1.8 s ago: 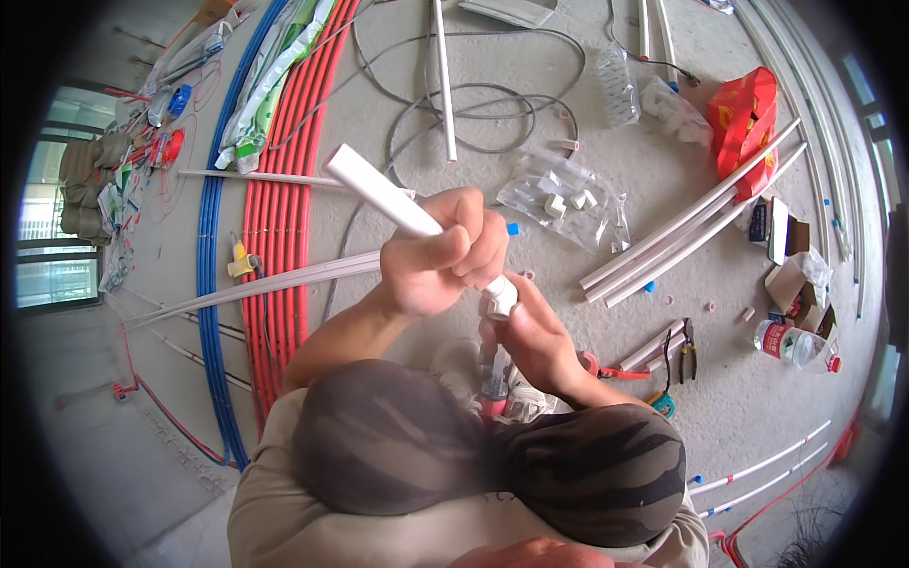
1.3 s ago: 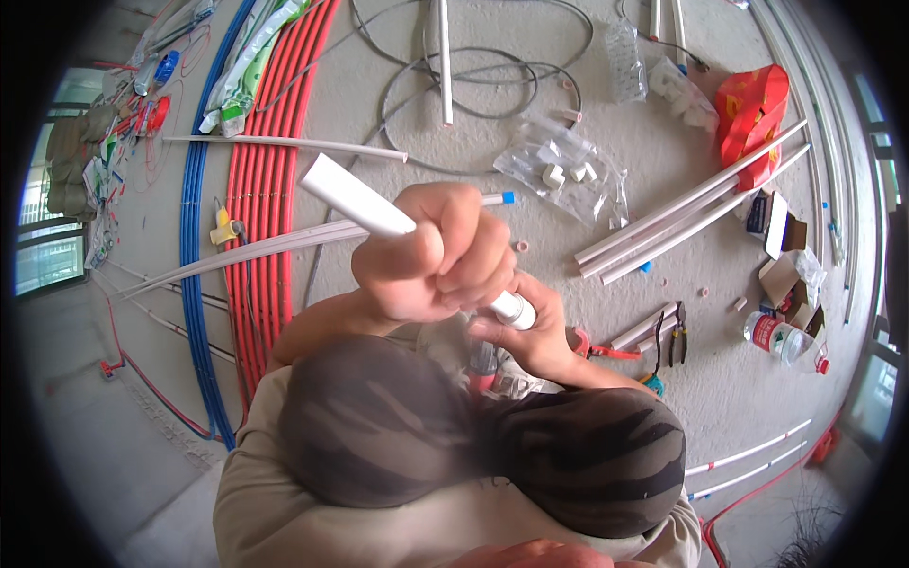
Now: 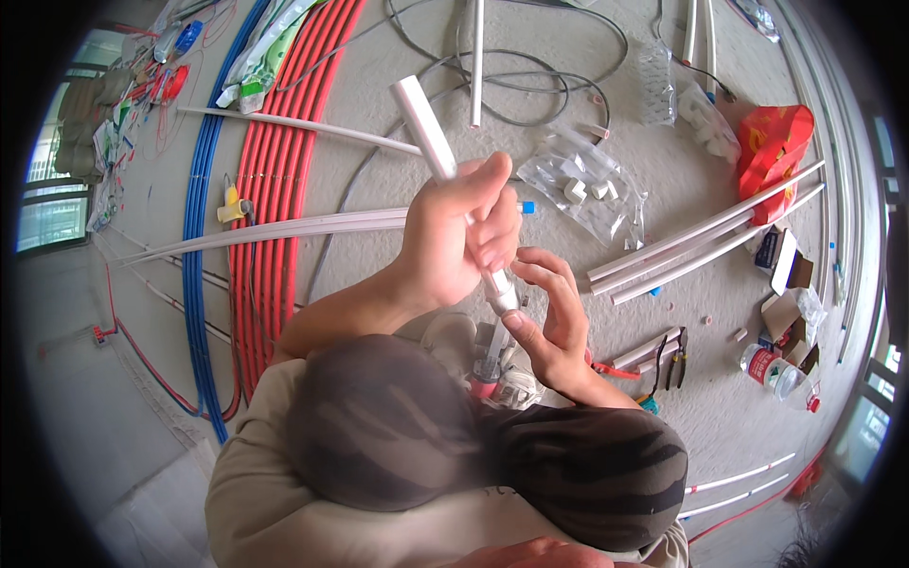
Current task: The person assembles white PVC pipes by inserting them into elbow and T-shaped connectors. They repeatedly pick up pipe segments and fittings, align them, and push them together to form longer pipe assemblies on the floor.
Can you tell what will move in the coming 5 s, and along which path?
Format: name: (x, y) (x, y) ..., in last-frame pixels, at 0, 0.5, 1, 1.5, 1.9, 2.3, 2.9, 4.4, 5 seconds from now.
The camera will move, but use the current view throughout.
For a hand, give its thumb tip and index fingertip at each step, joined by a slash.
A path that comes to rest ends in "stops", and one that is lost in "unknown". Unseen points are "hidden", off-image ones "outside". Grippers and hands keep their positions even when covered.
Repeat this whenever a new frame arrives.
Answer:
short white pipe with elbow fitting: (457, 196) (489, 187) (518, 210) (507, 224) (510, 211) (503, 214) (520, 208) (486, 193) (475, 195)
left hand: (490, 149)/(478, 209) (521, 146)/(501, 182) (546, 154)/(530, 214) (543, 172)/(526, 234) (536, 152)/(527, 207) (512, 133)/(506, 195) (557, 159)/(535, 190) (532, 212)/(522, 216) (495, 164)/(481, 212)
right hand: (504, 315)/(519, 265) (510, 305)/(489, 274) (501, 327)/(504, 328) (488, 325)/(500, 338) (527, 320)/(519, 344) (557, 280)/(507, 315) (486, 319)/(493, 302) (503, 306)/(508, 262) (502, 307)/(506, 273)

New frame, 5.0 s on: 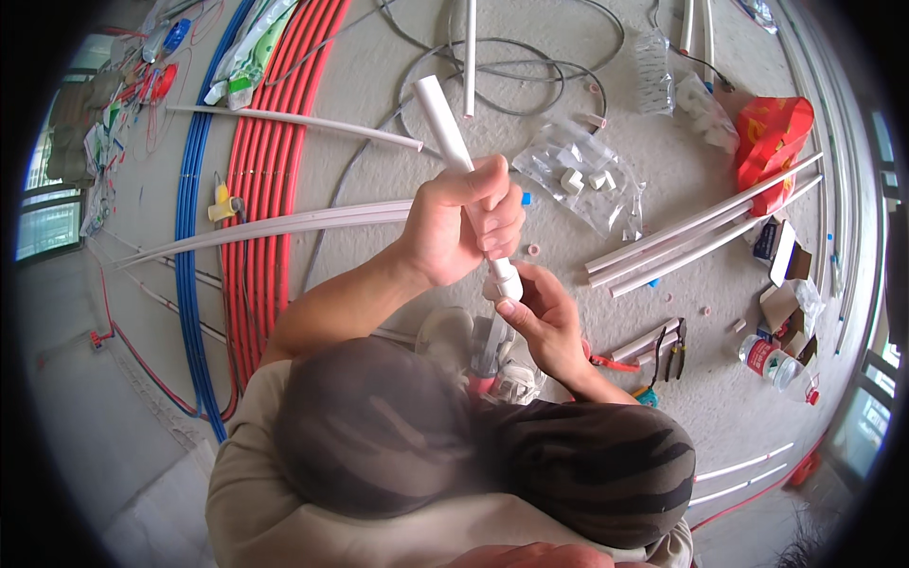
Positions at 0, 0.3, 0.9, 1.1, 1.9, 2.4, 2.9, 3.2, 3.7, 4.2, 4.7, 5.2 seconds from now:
short white pipe with elbow fitting: (470, 187) (472, 200) (483, 211) (492, 207) (518, 185) (524, 137) (536, 134) (554, 119) (546, 136) (465, 255) (455, 258) (516, 175)
left hand: (491, 156)/(477, 206) (504, 167)/(484, 223) (516, 184)/(495, 238) (523, 172)/(500, 222) (535, 202)/(539, 211) (539, 144)/(530, 148) (542, 144)/(527, 127) (565, 132)/(559, 125) (572, 176)/(568, 155) (513, 229)/(483, 274) (509, 243)/(474, 280) (540, 165)/(536, 186)
right hand: (500, 302)/(502, 266) (485, 337)/(519, 273) (480, 349)/(509, 294) (485, 342)/(510, 290) (531, 266)/(513, 249) (598, 194)/(594, 171) (586, 221)/(603, 207) (590, 227)/(599, 207) (564, 247)/(559, 220) (481, 337)/(507, 334) (477, 334)/(499, 334) (542, 266)/(536, 257)

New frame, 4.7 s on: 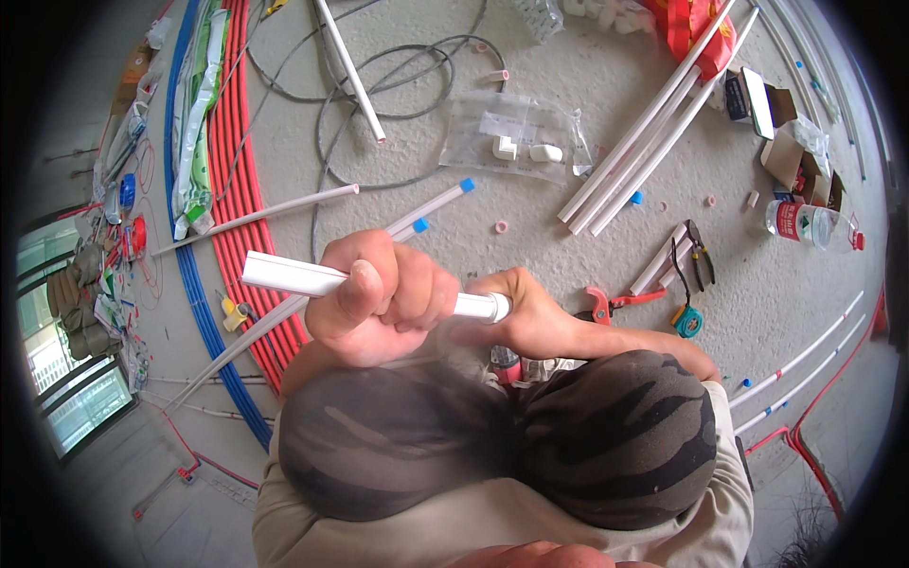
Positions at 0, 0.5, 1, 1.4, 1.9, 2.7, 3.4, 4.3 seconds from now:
short white pipe with elbow fitting: (376, 288) (423, 177) (437, 173) (433, 186) (424, 172) (417, 179) (417, 183) (412, 186)
left hand: (353, 273)/(373, 308) (433, 157)/(448, 176) (443, 174)/(446, 168) (435, 199)/(443, 186) (419, 201)/(436, 171) (416, 205)/(432, 180) (416, 209)/(431, 185) (415, 211)/(427, 188)
right hand: (454, 339)/(478, 329) (490, 247)/(493, 237) (619, 207)/(624, 204) (605, 201)/(607, 199) (594, 201)/(594, 202) (610, 200)/(622, 187) (605, 203)/(616, 192) (584, 195)/(579, 191)

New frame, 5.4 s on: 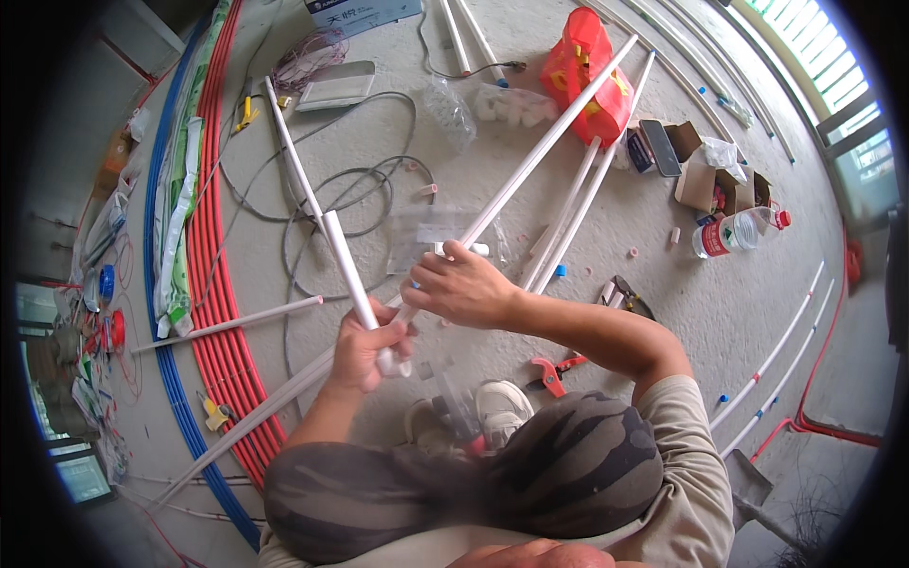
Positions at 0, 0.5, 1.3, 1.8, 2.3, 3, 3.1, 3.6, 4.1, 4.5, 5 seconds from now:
short white pipe with elbow fitting: (358, 295) (194, 367) (208, 343) (214, 344) (69, 254) (461, 246) (452, 249) (452, 231) (462, 240) (385, 300) (476, 252)
long white pipe: (514, 185) (408, 243) (301, 296) (311, 295) (54, 213) (422, 213) (427, 215) (418, 256) (274, 360) (259, 382) (231, 383)
left hand: (395, 327)/(390, 320) (204, 343)/(210, 329) (220, 325)/(224, 320) (221, 329)/(226, 322) (72, 207)/(67, 199) (441, 220)/(421, 207) (441, 223)/(425, 214) (411, 269)/(404, 259) (247, 373)/(250, 368) (323, 369)/(324, 366) (303, 373)/(298, 357)
right hand: (432, 296)/(425, 289) (511, 208)/(509, 198) (481, 249)/(484, 232) (469, 261)/(467, 247) (441, 301)/(439, 289) (396, 285)/(371, 256) (414, 269)/(382, 254) (432, 265)/(412, 260) (460, 304)/(434, 263) (393, 355)/(377, 338) (459, 312)/(453, 301)

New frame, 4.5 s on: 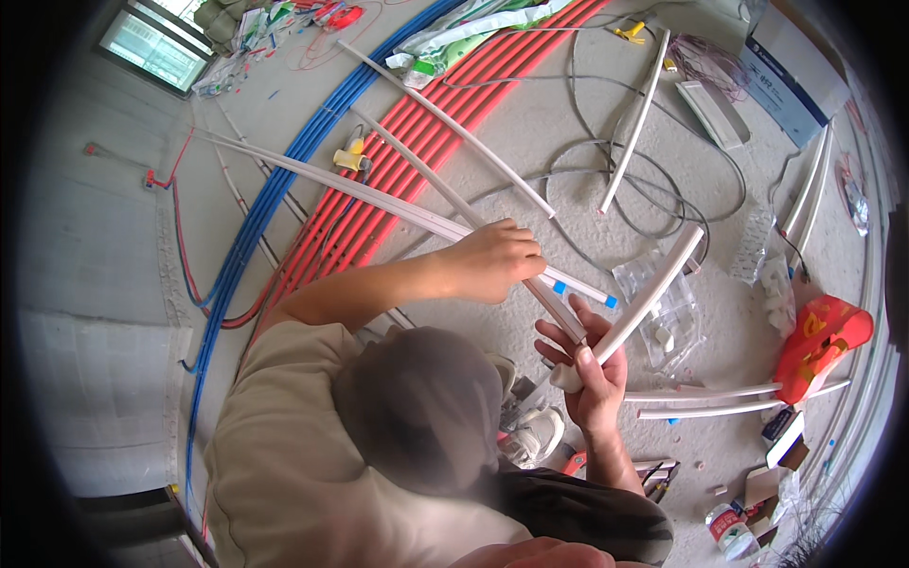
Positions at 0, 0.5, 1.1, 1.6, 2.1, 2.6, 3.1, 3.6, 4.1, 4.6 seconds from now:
short white pipe with elbow fitting: (633, 312) (689, 360) (612, 434) (628, 425) (574, 440) (571, 433) (613, 413) (579, 410) (736, 496) (671, 434)
long white pipe: (466, 212) (466, 191) (473, 211) (489, 217) (453, 243) (426, 259) (437, 255) (451, 223) (608, 280) (514, 32)
left hand: (510, 267)/(517, 268) (520, 264)/(542, 256) (526, 297)/(547, 291) (544, 319)/(560, 303) (538, 334)/(527, 322) (517, 345)/(503, 335) (526, 349)/(512, 339) (583, 371)/(573, 353) (469, 177)/(470, 177) (544, 151)/(556, 129)
right hand: (590, 347)/(588, 318) (637, 374)/(636, 357) (655, 412)/(680, 368) (661, 409)/(680, 387) (606, 402)/(591, 399) (597, 397)/(589, 393) (628, 383)/(620, 370) (653, 379)/(628, 353) (783, 484)/(784, 460) (716, 406)/(715, 386)

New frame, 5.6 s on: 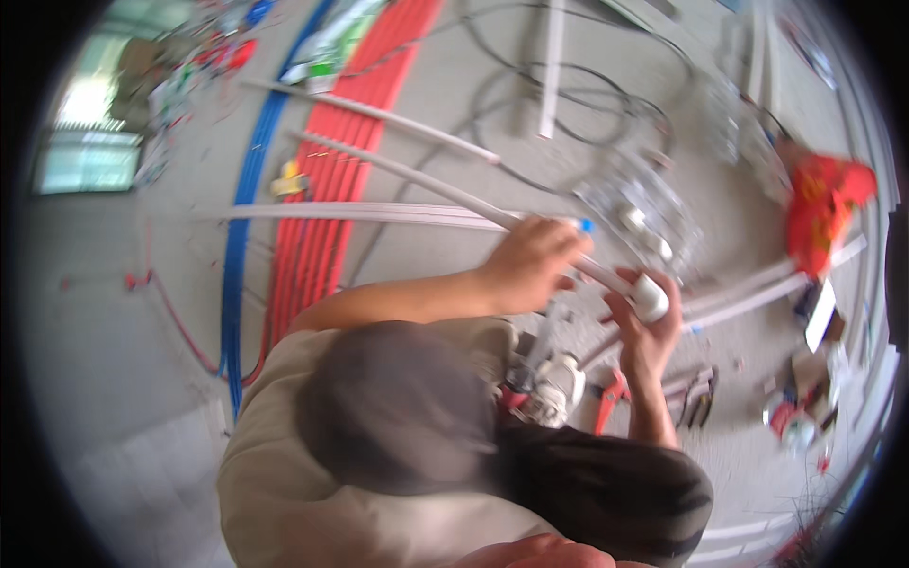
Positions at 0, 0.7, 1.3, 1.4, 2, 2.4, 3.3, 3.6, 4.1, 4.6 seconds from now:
short white pipe with elbow fitting: (618, 332) (632, 371) (631, 361) (629, 362) (620, 376) (611, 367) (592, 358) (609, 361) (602, 356) (640, 336)
long white pipe: (462, 200) (410, 189) (406, 175) (408, 177) (448, 186) (457, 199) (383, 245) stops
left hand: (568, 279)/(585, 249) (507, 256)/(523, 239) (499, 226)/(516, 213) (496, 229)/(516, 212) (554, 278)/(552, 255) (554, 283)/(551, 265) (495, 299)/(481, 292) stops
right hand: (615, 295)/(635, 270) (652, 335)/(663, 310) (659, 327)/(665, 307) (657, 327)/(662, 306) (659, 333)/(659, 309) (646, 331)/(641, 311) (646, 304)/(637, 294) (648, 308)/(638, 297) (648, 304)/(628, 310) (678, 314)/(672, 294)

